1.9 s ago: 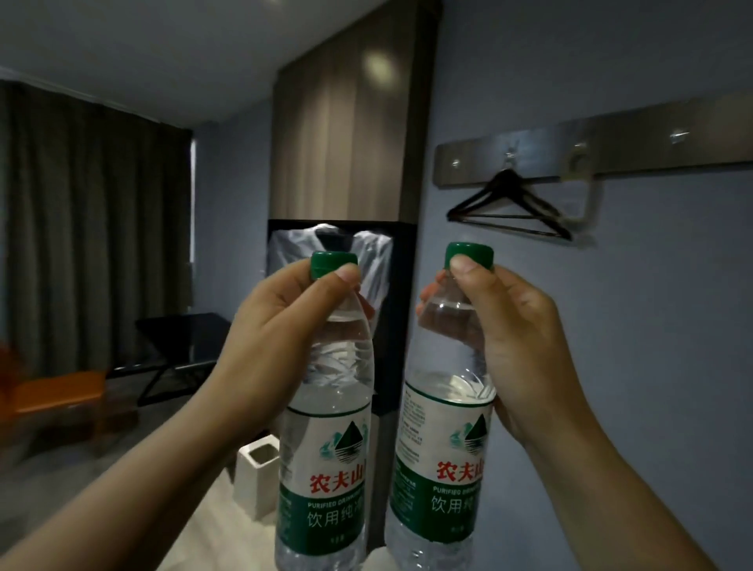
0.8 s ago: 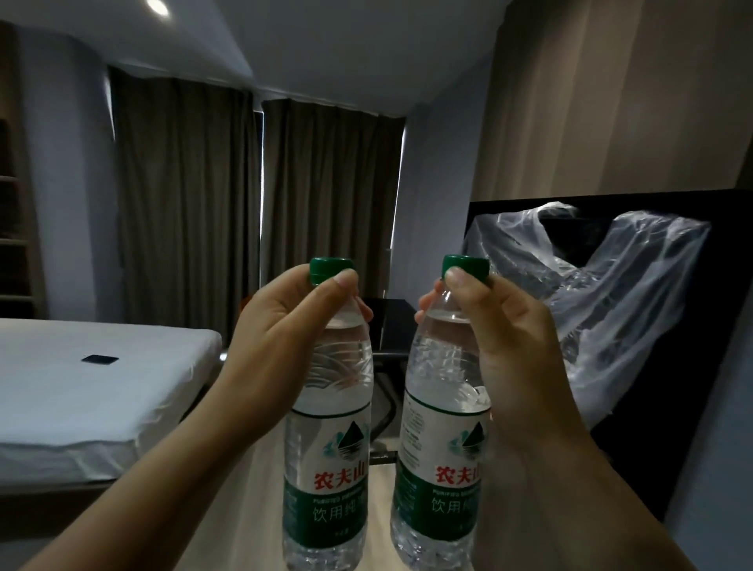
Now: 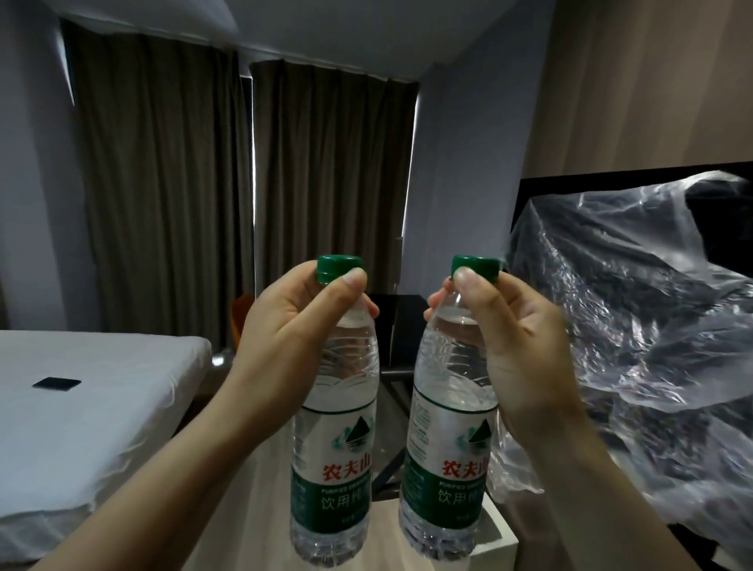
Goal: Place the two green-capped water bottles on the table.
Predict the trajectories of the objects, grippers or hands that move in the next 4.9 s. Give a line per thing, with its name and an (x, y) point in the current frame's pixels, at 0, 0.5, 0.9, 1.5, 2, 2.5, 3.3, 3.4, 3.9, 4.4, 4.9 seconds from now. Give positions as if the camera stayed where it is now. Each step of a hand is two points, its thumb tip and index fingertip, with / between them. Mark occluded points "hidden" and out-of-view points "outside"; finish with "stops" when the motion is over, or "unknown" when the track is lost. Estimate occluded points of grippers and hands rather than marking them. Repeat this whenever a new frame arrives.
green-capped water bottle: (335, 414) (363, 297) (339, 274) (322, 252) (338, 243) (335, 236) (353, 241) (357, 243) (370, 263) (377, 275) (377, 278)
green-capped water bottle: (453, 412) (424, 301) (387, 279) (356, 256) (364, 245) (355, 241) (366, 243) (370, 244) (377, 255) (381, 263) (383, 270)
left hand: (357, 275)/(372, 297) (371, 236)/(375, 250) (345, 233)/(350, 243) (328, 226)/(332, 233) (343, 222)/(346, 227) (341, 220)/(343, 224) (360, 233)/(361, 236) (364, 237)/(364, 238) (375, 261)/(375, 262) (381, 274)/(381, 275) (381, 277)/(381, 278)
right hand: (463, 274)/(442, 290) (425, 238)/(415, 244) (386, 235)/(382, 240) (359, 228)/(355, 234) (365, 223)/(363, 228) (358, 224)/(357, 229) (373, 236)/(373, 237) (376, 239)/(376, 240) (385, 258)/(386, 257) (388, 270)/(389, 267) (391, 276)/(393, 275)

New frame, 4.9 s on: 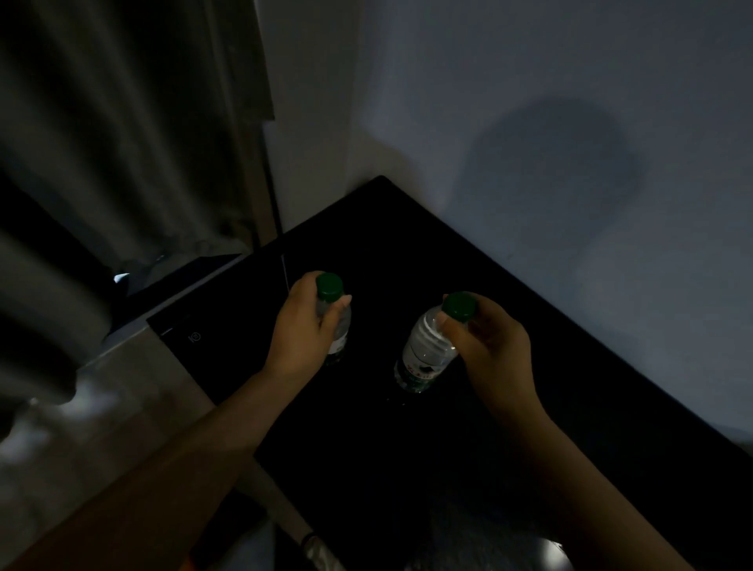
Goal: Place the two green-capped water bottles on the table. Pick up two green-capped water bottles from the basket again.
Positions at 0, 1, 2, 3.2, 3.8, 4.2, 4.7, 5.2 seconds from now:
green-capped water bottle: (333, 323) (333, 326) (357, 354) hidden hidden hidden hidden hidden
green-capped water bottle: (429, 347) (464, 350) (498, 371) hidden hidden hidden hidden hidden
left hand: (341, 294)/(334, 284) (343, 296)/(336, 291) (538, 501)/(535, 455) unknown
right hand: (445, 318)/(446, 299) (475, 333)/(489, 306) outside/(646, 555) unknown

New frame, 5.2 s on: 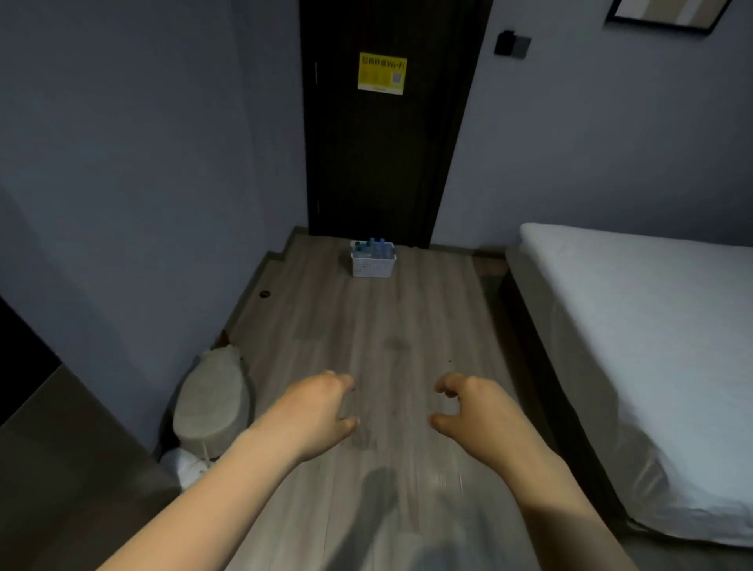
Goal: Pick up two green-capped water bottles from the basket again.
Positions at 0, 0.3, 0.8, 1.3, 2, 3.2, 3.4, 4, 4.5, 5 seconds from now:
left hand: (361, 413)/(354, 382) (370, 327)/(364, 310) (395, 228)/(389, 220) (391, 193)/(386, 189) (381, 159)/(379, 157) (368, 163)/(365, 165) (364, 167)/(362, 173) (362, 218)/(357, 219) (360, 247)/(356, 246) (361, 250)/(358, 247)
right hand: (428, 414)/(433, 378) (416, 325)/(420, 304) (424, 232)/(427, 222) (414, 198)/(416, 192) (399, 168)/(401, 163) (386, 163)/(386, 164) (382, 169)/(381, 169) (375, 212)/(374, 212) (369, 242)/(367, 239) (367, 247)/(365, 243)

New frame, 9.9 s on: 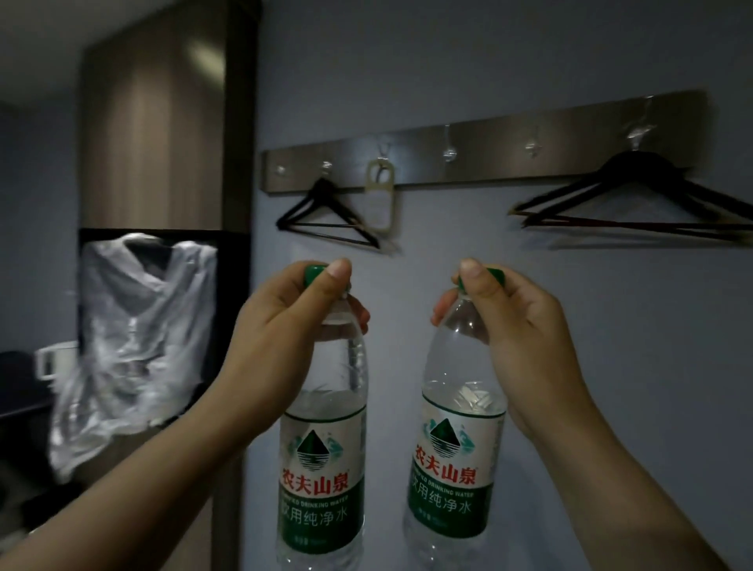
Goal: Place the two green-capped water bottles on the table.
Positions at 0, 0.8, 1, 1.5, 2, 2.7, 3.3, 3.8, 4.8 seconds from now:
green-capped water bottle: (324, 426) outside outside outside outside outside outside outside outside
green-capped water bottle: (459, 421) (114, 374) (82, 363) outside outside outside outside outside outside
left hand: (343, 268)/(357, 297) outside outside outside outside outside outside outside outside
right hand: (469, 264)/(448, 297) (112, 265)/(99, 292) (75, 267)/(61, 292) outside outside outside outside outside outside

